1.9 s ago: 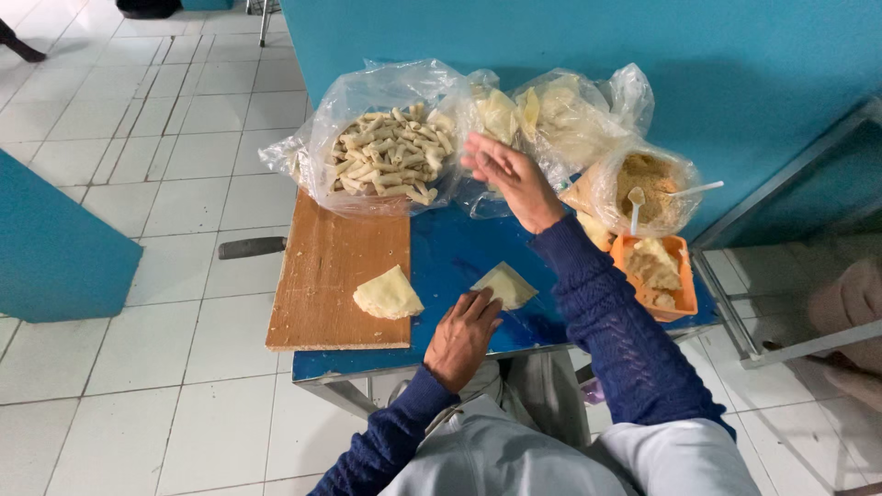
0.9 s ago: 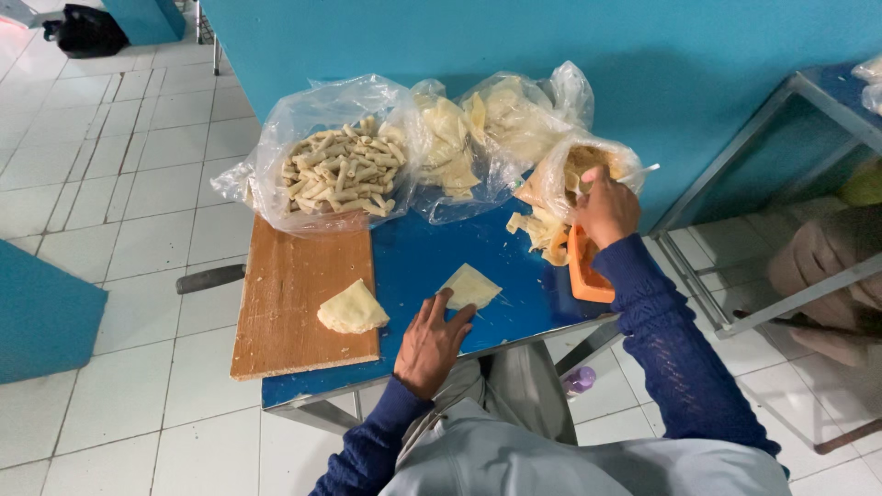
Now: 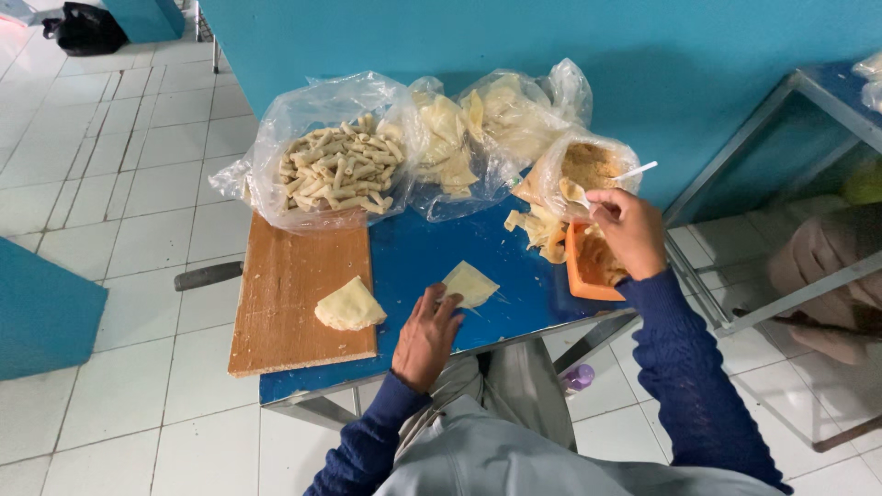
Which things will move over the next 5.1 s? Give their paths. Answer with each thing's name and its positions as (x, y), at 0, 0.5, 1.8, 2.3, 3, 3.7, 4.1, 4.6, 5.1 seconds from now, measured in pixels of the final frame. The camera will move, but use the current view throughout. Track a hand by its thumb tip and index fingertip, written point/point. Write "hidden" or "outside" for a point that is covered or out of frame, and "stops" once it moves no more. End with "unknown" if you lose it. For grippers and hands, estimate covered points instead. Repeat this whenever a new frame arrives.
white plastic spoon: (580, 198) (483, 287) (589, 189) stops
left hand: (459, 318)/(459, 299) (447, 304)/(434, 297) (451, 299)/(448, 286) (455, 298)/(450, 285) (471, 309)/(460, 284) (460, 278)/(460, 277) (464, 295)/(461, 286) (468, 279)/(463, 275) (464, 278)/(461, 275)
right hand: (590, 204)/(589, 193) (503, 294)/(493, 281) (503, 284)/(497, 276) (493, 290)/(495, 286) (489, 297)/(485, 291) (475, 279)/(475, 276) (477, 293)/(470, 283) (467, 280)/(465, 275) (466, 282)/(470, 276)

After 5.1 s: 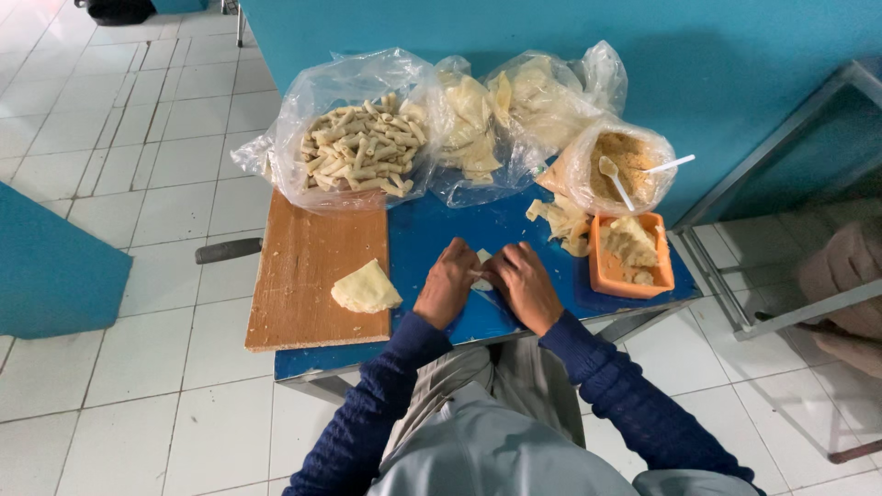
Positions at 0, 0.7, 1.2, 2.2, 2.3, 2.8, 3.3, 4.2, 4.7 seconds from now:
white plastic spoon: (616, 182) (616, 182) (616, 182) (614, 181) (611, 179) (610, 185) (617, 187) (496, 296) (565, 245)
pastry wrapper with filling: hidden (481, 276) (481, 275) (488, 271) (488, 271) (503, 270) (481, 291) stops
left hand: (480, 266)/(478, 263) (477, 300)/(481, 279) (479, 300)/(485, 280) (467, 275)/(459, 266) (467, 272)/(462, 264) (503, 268)/(494, 253) (461, 296)/(453, 277) (460, 294)/(454, 274) (467, 299)/(463, 278)
right hand: (482, 271)/(486, 264) (501, 264)/(482, 235) (481, 253)/(473, 245) (618, 196)/(629, 188) (613, 196)/(618, 181) (619, 192)/(615, 182) (637, 213)/(633, 198) (544, 316)/(525, 291) (604, 275)/(593, 253)

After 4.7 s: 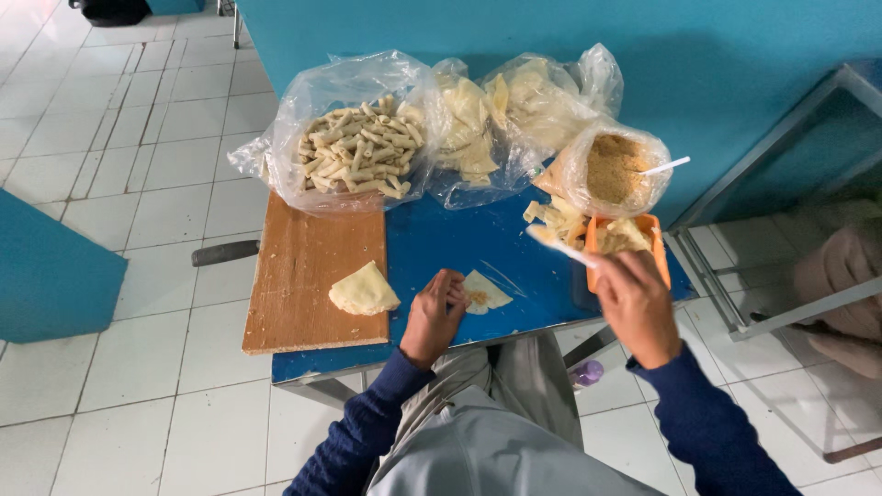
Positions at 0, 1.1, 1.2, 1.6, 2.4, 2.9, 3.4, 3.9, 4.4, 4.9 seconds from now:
white plastic spoon: (562, 247) (611, 182) stops
stack of pastry wrappers: (362, 292) (362, 292) (362, 292) (362, 292) (362, 292) (362, 292) (362, 292) (362, 292) (372, 288) (417, 283)
pastry wrapper with filling: (482, 293) (478, 288) (477, 288) (477, 287) (476, 285) (472, 287) (478, 278) (471, 269) (455, 217) hidden
left hand: (465, 300)/(461, 280) (465, 298)/(466, 290) (467, 301)/(469, 292) (470, 289)/(470, 290) (472, 291)/(470, 285) (470, 293)/(468, 283) (468, 284)/(468, 279) (429, 282)/(425, 265) (375, 285)/(349, 272) (417, 277)/(397, 269)
right hand: (601, 276)/(590, 255) (489, 312)/(491, 285) (489, 308)/(488, 287) (488, 288)/(494, 284) (477, 291)/(480, 286) (481, 289)/(482, 280) (493, 290)/(480, 274) (494, 280)/(477, 254) (449, 212)/(443, 209) (475, 238)/(497, 245)

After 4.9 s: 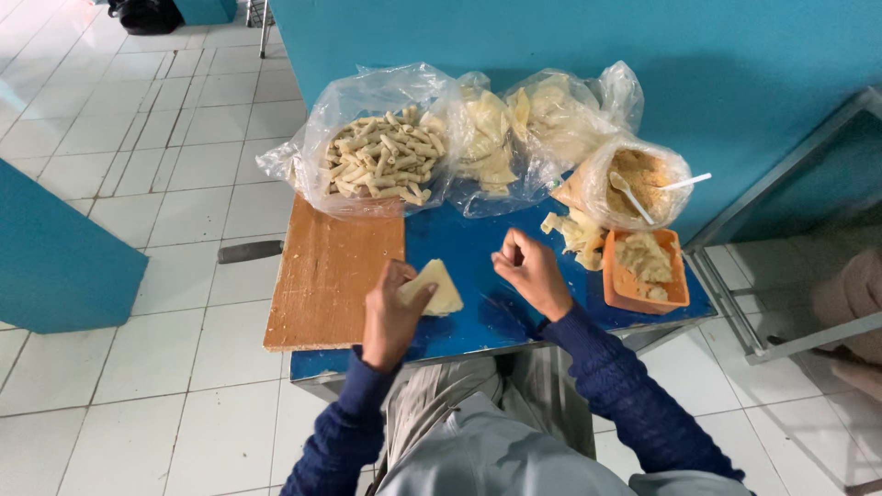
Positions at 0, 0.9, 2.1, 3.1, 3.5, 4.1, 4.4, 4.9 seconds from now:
stack of pastry wrappers: (433, 289) (489, 281) (476, 275) (475, 285) (474, 290) (482, 318) (485, 326) (467, 328)
torn pastry wrapper: hidden hidden hidden (523, 249) (501, 275) (500, 291) (499, 282) (523, 269)
left hand: (432, 284)/(413, 276) (496, 284)/(487, 271) (476, 289)/(472, 269) (474, 287)/(464, 280) (469, 290)/(461, 281) (475, 324)/(467, 310) (479, 334)/(469, 318) (460, 322)/(455, 310)
right hand: (490, 247)/(512, 256) (506, 284)/(504, 284) (488, 287)/(491, 277) (541, 229)/(536, 228) (524, 274)/(518, 281) (511, 286)/(508, 268) (513, 280)/(502, 267) (543, 257)/(531, 246)

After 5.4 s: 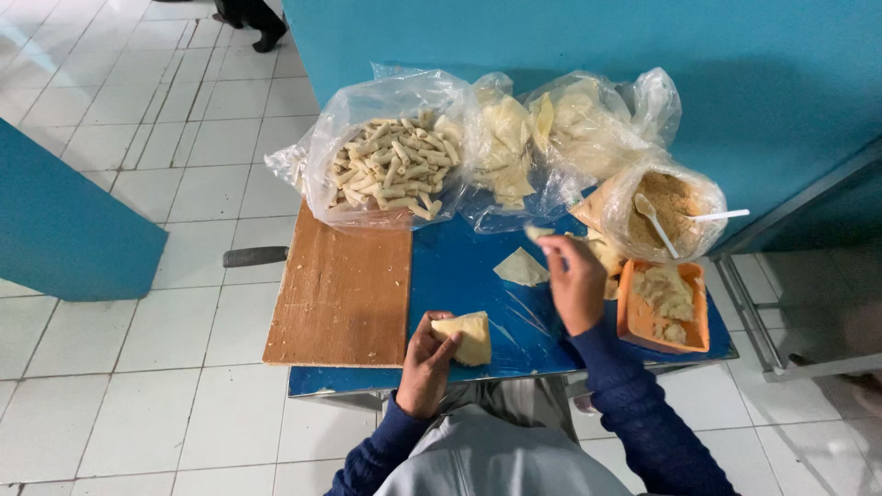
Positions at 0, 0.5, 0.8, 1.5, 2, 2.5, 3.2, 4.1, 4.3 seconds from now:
stack of pastry wrappers: (464, 336) (458, 334) (459, 335) (462, 334) (467, 310) (465, 300) (460, 313) stops
torn pastry wrapper: (540, 234) (525, 269) (523, 274) (504, 272) (506, 268) (518, 264) stops
thin pastry wrapper: hidden hidden hidden hidden hidden hidden (468, 299) (505, 270) (505, 272)
left hand: (458, 335)/(453, 320) (451, 331)/(445, 319) (452, 332)/(448, 320) (455, 330)/(451, 317) (453, 312)/(453, 296) (458, 312)/(458, 294) (473, 308)/(460, 302) (456, 308)/(449, 303) (462, 308)/(454, 303)
right hand: (549, 250)/(546, 244) (526, 293)/(518, 285) (526, 245)/(522, 233) (482, 247)/(488, 242) (519, 253)/(515, 241) (475, 318)/(481, 300) (483, 306)/(480, 306) (509, 287)/(507, 280) (506, 297)/(502, 283)

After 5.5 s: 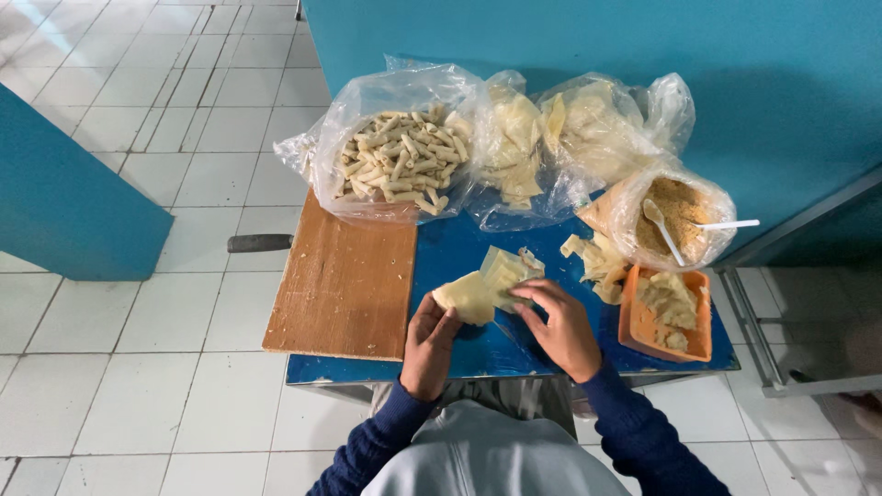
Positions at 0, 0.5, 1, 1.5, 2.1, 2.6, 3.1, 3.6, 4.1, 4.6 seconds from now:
thin pastry wrapper: hidden (481, 299) (537, 270) (504, 296) (513, 310) hidden hidden hidden hidden hidden
thin pastry wrapper: hidden hidden hidden hidden (519, 280) (504, 303) hidden hidden hidden hidden
thin pastry wrapper: hidden hidden hidden hidden hidden hidden (481, 295) (508, 308) (509, 303) hidden
left hand: (453, 307)/(460, 289) (480, 311)/(477, 292) (463, 304)/(461, 290) (459, 302)/(452, 287) (464, 303)/(462, 288) (439, 294)/(452, 281) (471, 303)/(474, 285) (448, 301)/(451, 288) (454, 299)/(468, 284) (483, 309)/(481, 291)
right hand: (510, 310)/(509, 293) (495, 308)/(495, 302) (543, 269)/(541, 266) (514, 322)/(510, 310) (528, 275)/(528, 274) (514, 327)/(515, 316) (486, 308)/(488, 296) (530, 297)/(532, 289) (515, 334)/(513, 315) (498, 310)/(494, 305)

